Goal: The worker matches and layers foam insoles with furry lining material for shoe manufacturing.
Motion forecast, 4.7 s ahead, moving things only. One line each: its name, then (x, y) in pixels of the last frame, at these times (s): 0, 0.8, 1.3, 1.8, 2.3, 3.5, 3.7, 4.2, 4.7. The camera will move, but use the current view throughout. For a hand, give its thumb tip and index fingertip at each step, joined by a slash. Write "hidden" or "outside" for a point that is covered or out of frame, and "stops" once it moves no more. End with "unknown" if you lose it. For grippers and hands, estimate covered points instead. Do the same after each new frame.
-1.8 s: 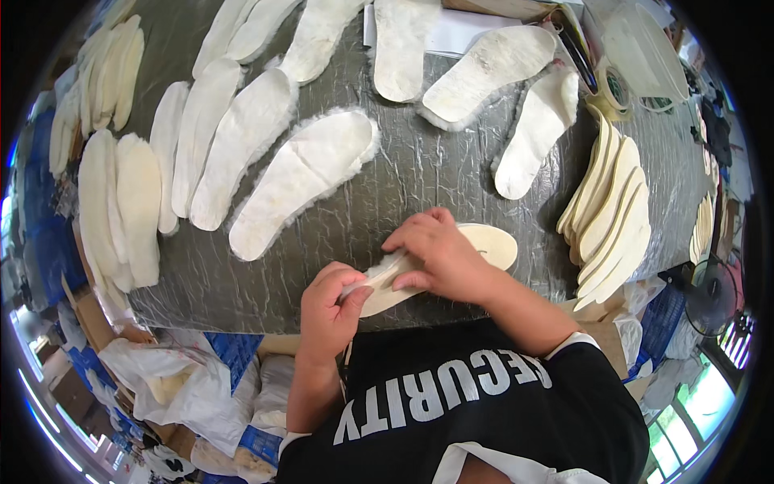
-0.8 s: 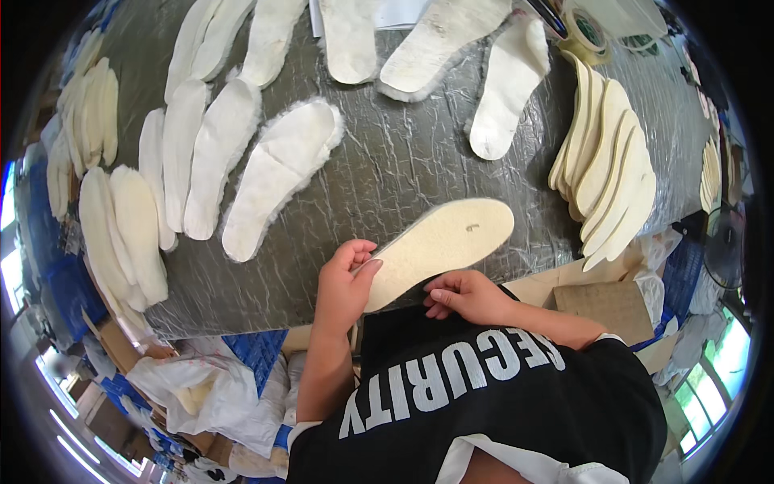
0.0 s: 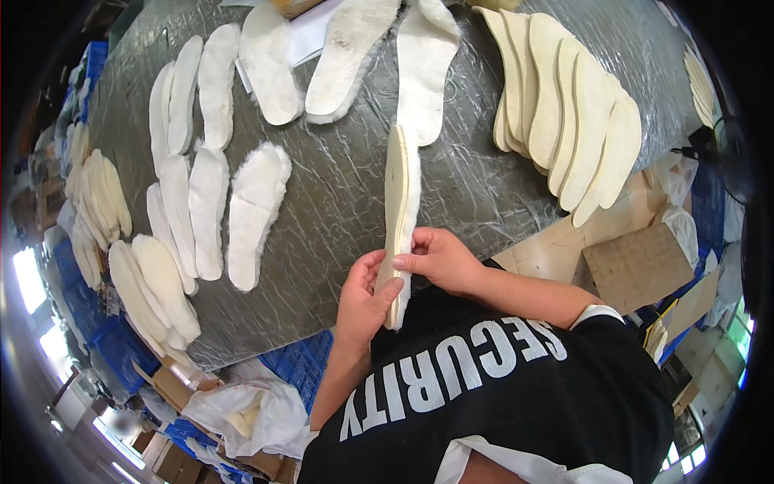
cream foam insole layered with white fur: (400, 224) (399, 222) (399, 233) (419, 288) (415, 274) (377, 288) (377, 287) (448, 243) (456, 279)
left hand: (399, 280)/(385, 253) (398, 275)/(388, 255) (390, 284)/(395, 268) (397, 309)/(406, 295) (361, 281)/(363, 268) (331, 284)/(331, 269) (325, 279)/(325, 264) (381, 278)/(336, 253) (396, 288)/(383, 272)
right hand: (390, 257)/(400, 259) (396, 257)/(394, 263) (412, 268)/(411, 255) (441, 273)/(435, 259) (444, 273)/(445, 252) (389, 311)/(394, 282) (381, 301)/(386, 279) (411, 238)/(416, 250) (409, 231)/(399, 266)

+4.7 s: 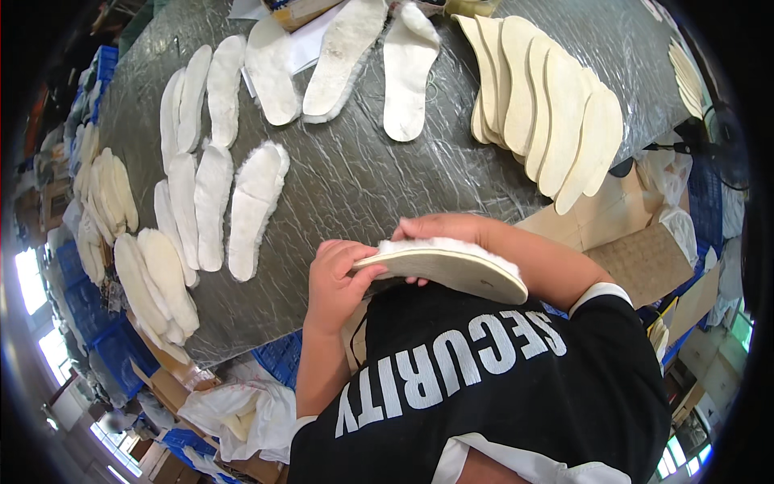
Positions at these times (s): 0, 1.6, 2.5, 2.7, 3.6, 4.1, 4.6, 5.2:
cream foam insole layered with white fur: (441, 264) (430, 271) (420, 283) (420, 284) (413, 281) (416, 284) (417, 291) (433, 279)
left hand: (383, 272)/(371, 256) (394, 275)/(389, 270) (394, 278)/(392, 274) (397, 277)/(395, 274) (393, 288)/(386, 268) (398, 296)/(396, 283) (413, 298)/(409, 285) (407, 301)/(403, 291)
right hand: (396, 219)/(388, 255) (417, 268)/(414, 263) (418, 280)/(417, 267) (419, 278)/(421, 269) (420, 278)/(425, 266) (424, 283)/(424, 268) (420, 294)/(417, 276) (452, 278)/(451, 255)

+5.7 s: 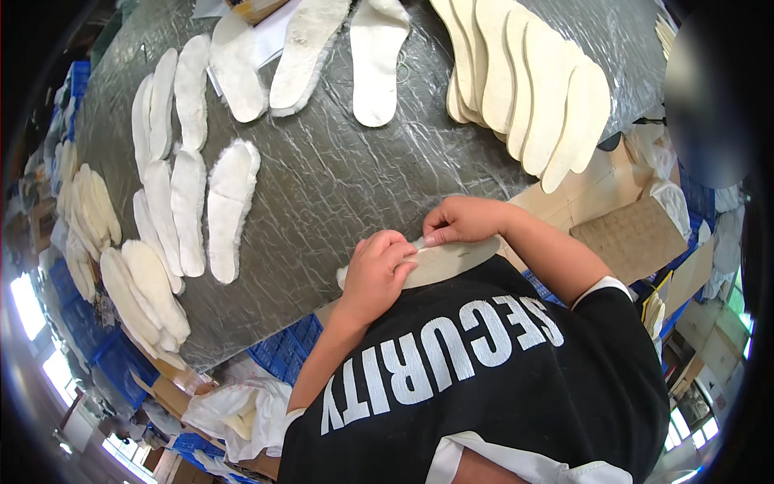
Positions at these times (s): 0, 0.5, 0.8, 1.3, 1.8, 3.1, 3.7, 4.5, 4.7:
cream foam insole layered with white fur: (429, 260) (433, 254) (432, 253) (427, 250) (428, 246) (425, 251) (409, 260) stops
left hand: (412, 269)/(409, 254) (415, 270)/(417, 262) (414, 267)/(419, 261) (410, 256)/(409, 251) (406, 253)/(402, 247) (408, 261)/(402, 243) (387, 270)/(379, 249) (393, 271)/(388, 264) (393, 270)/(388, 265)
right hand: (425, 247)/(433, 243) (423, 241)/(432, 239) (434, 259)/(434, 247) (426, 250)/(422, 241) (451, 223)/(431, 233) (448, 248)/(442, 242) (426, 248)/(429, 238) (424, 251)/(430, 241) unknown

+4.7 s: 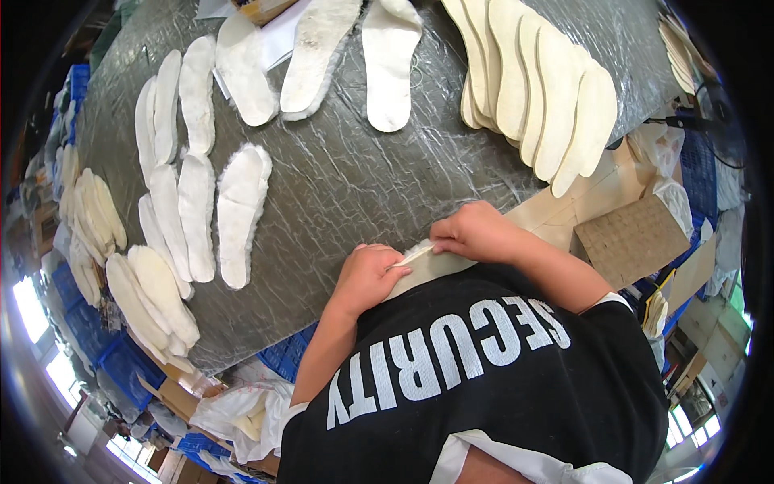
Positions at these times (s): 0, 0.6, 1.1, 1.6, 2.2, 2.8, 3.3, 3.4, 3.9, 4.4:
cream foam insole layered with white fur: (422, 264) (436, 250) (432, 239) (407, 234) (375, 201) (358, 190) (415, 248) (421, 255) (423, 269) (412, 257)
left hand: (407, 274)/(401, 268) (409, 264)/(404, 254) (413, 248)/(409, 239) (393, 220)/(391, 210) (337, 160)/(357, 154) (328, 185)/(338, 170) (403, 263)/(402, 217) (406, 275)/(405, 243) (422, 277)/(412, 269) (411, 266)/(398, 259)

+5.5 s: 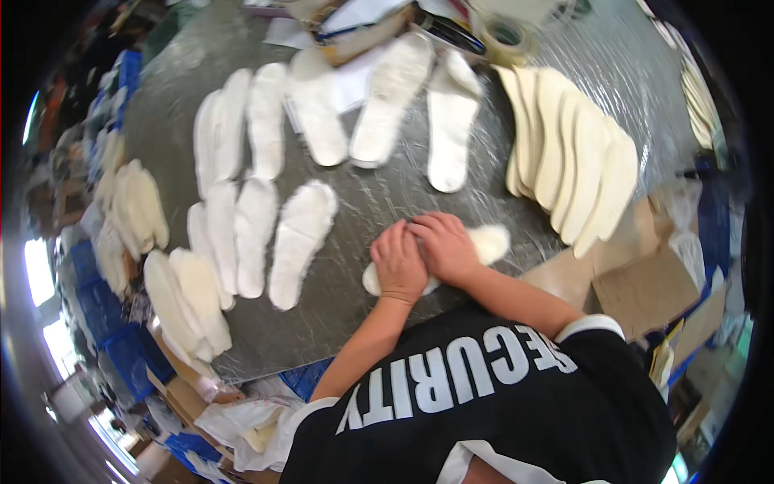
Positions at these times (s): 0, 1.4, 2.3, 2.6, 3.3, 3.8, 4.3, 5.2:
cream foam insole layered with white fur: (435, 257) (170, 296) stops
cream foam insole marked 6: (611, 191) (611, 191) (611, 191) (611, 191) (618, 191) (510, 201) (267, 325) (381, 262)
left hand: (416, 246)/(408, 226) (147, 324)/(146, 321) (195, 346)/(187, 338) (175, 337)/(168, 335) (533, 249)/(554, 232) (497, 164)/(516, 152) (250, 339)/(276, 300) (374, 309)/(359, 273)
right hand: (422, 248)/(411, 227) (492, 225)/(498, 207) (503, 229)/(509, 217) (521, 228)/(532, 220) (602, 245)/(603, 239) (526, 276)/(527, 268) (331, 225)/(337, 235) (442, 247)/(441, 238)

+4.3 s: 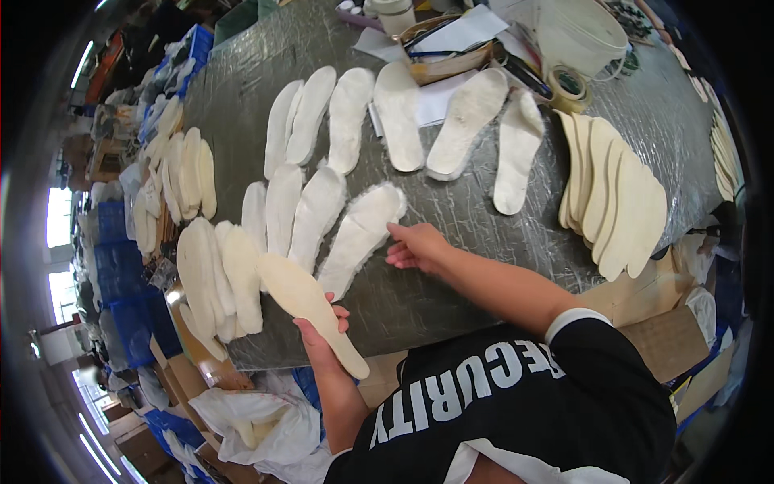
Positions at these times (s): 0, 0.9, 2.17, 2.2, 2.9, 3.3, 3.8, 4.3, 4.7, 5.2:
cream foam insole marked 6: (310, 311) (450, 258) hidden hidden (466, 257) (466, 260) stops
white furry insole lining: (359, 236) (359, 236) (458, 271) (459, 271) (463, 272) stops
left hand: (287, 324)/(318, 292) (419, 314)/(410, 277) unknown
right hand: (387, 230)/(389, 241) (487, 267)/(486, 260) (477, 265)/(471, 268) (477, 265)/(471, 268) (480, 275)/(476, 272) (461, 286)/(458, 292) unknown

